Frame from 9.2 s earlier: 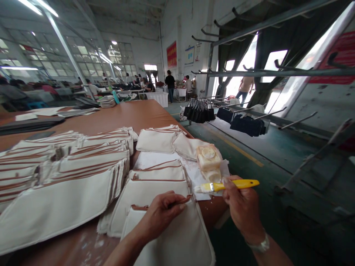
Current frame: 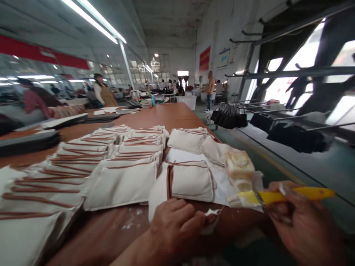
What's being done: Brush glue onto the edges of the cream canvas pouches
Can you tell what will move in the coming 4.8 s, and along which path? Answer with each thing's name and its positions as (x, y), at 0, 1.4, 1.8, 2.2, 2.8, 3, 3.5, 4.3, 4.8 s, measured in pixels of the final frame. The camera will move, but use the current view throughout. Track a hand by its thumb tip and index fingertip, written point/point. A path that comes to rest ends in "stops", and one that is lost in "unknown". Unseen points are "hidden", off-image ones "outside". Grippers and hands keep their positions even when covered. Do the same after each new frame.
yellow glue brush: hidden (301, 211) (273, 193) (260, 186) (263, 186) (275, 188) (289, 195) (276, 197) (269, 194)
cream canvas pouch: (169, 203) (186, 199) (180, 202) (179, 212) (183, 212) (183, 215) (183, 220) (186, 221) (186, 228)
left hand: (206, 225)/(205, 222) (210, 222)/(208, 219) (165, 143)/(176, 167) (182, 181)/(181, 178) (187, 185)/(184, 184) (185, 184)/(184, 185) (183, 193)/(183, 196) (194, 184)/(190, 184) (195, 195)/(194, 196)

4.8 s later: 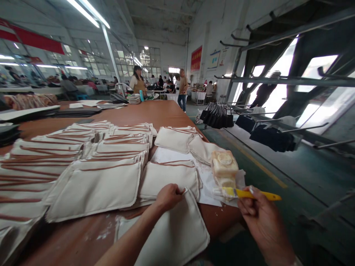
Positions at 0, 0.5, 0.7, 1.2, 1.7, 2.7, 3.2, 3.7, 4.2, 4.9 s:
yellow glue brush: (250, 194) (230, 198) (221, 195) (232, 199) (246, 197) hidden hidden hidden (235, 185) (267, 190)
cream canvas pouch: (169, 233) (166, 240) (165, 242) (165, 245) (144, 246) (120, 258) (77, 198) (96, 190) stops
cream canvas pouch: (169, 177) (169, 177) (169, 177) (169, 177) (169, 177) (169, 177) (169, 177) (175, 177) (190, 177) (187, 216)
left hand: (180, 197)/(179, 198) (183, 210)/(180, 211) (182, 214)/(181, 216) (184, 222)/(185, 219) (190, 227)/(192, 228) (166, 246)/(173, 235) (133, 168)/(135, 165) (191, 169)/(187, 166) (194, 168)/(187, 172) (200, 196)/(194, 202)
right hand: (250, 189)/(247, 193) (229, 190)/(226, 195) (219, 189)/(216, 195) (224, 195)/(220, 199) (239, 191)/(235, 195) unknown

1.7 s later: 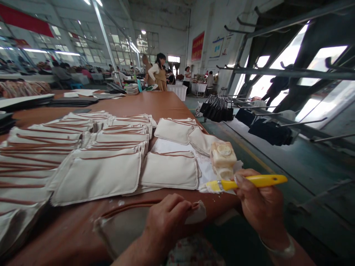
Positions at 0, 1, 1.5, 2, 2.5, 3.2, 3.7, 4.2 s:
yellow glue brush: (244, 183) hidden hidden hidden (233, 174) (264, 176) (257, 182) (249, 192)
cream canvas pouch: (147, 225) (124, 234) (78, 184) (97, 177) stops
cream canvas pouch: (169, 171) (169, 171) (169, 171) (174, 166) (188, 165) (187, 200) (189, 210) (190, 219)
left hand: (189, 209)/(191, 210) (168, 225)/(174, 215) (133, 157)/(135, 154) (190, 159)/(186, 157) (193, 157)/(187, 161) (200, 182)/(193, 188) (206, 193)/(197, 200) (209, 199)/(205, 210)

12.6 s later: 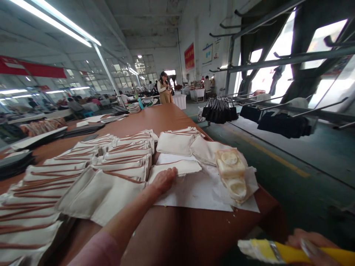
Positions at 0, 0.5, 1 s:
cream canvas pouch: (175, 171) (171, 166) (189, 217)
left hand: (172, 175)/(174, 174) (170, 145)/(174, 137) (201, 220)/(195, 218)

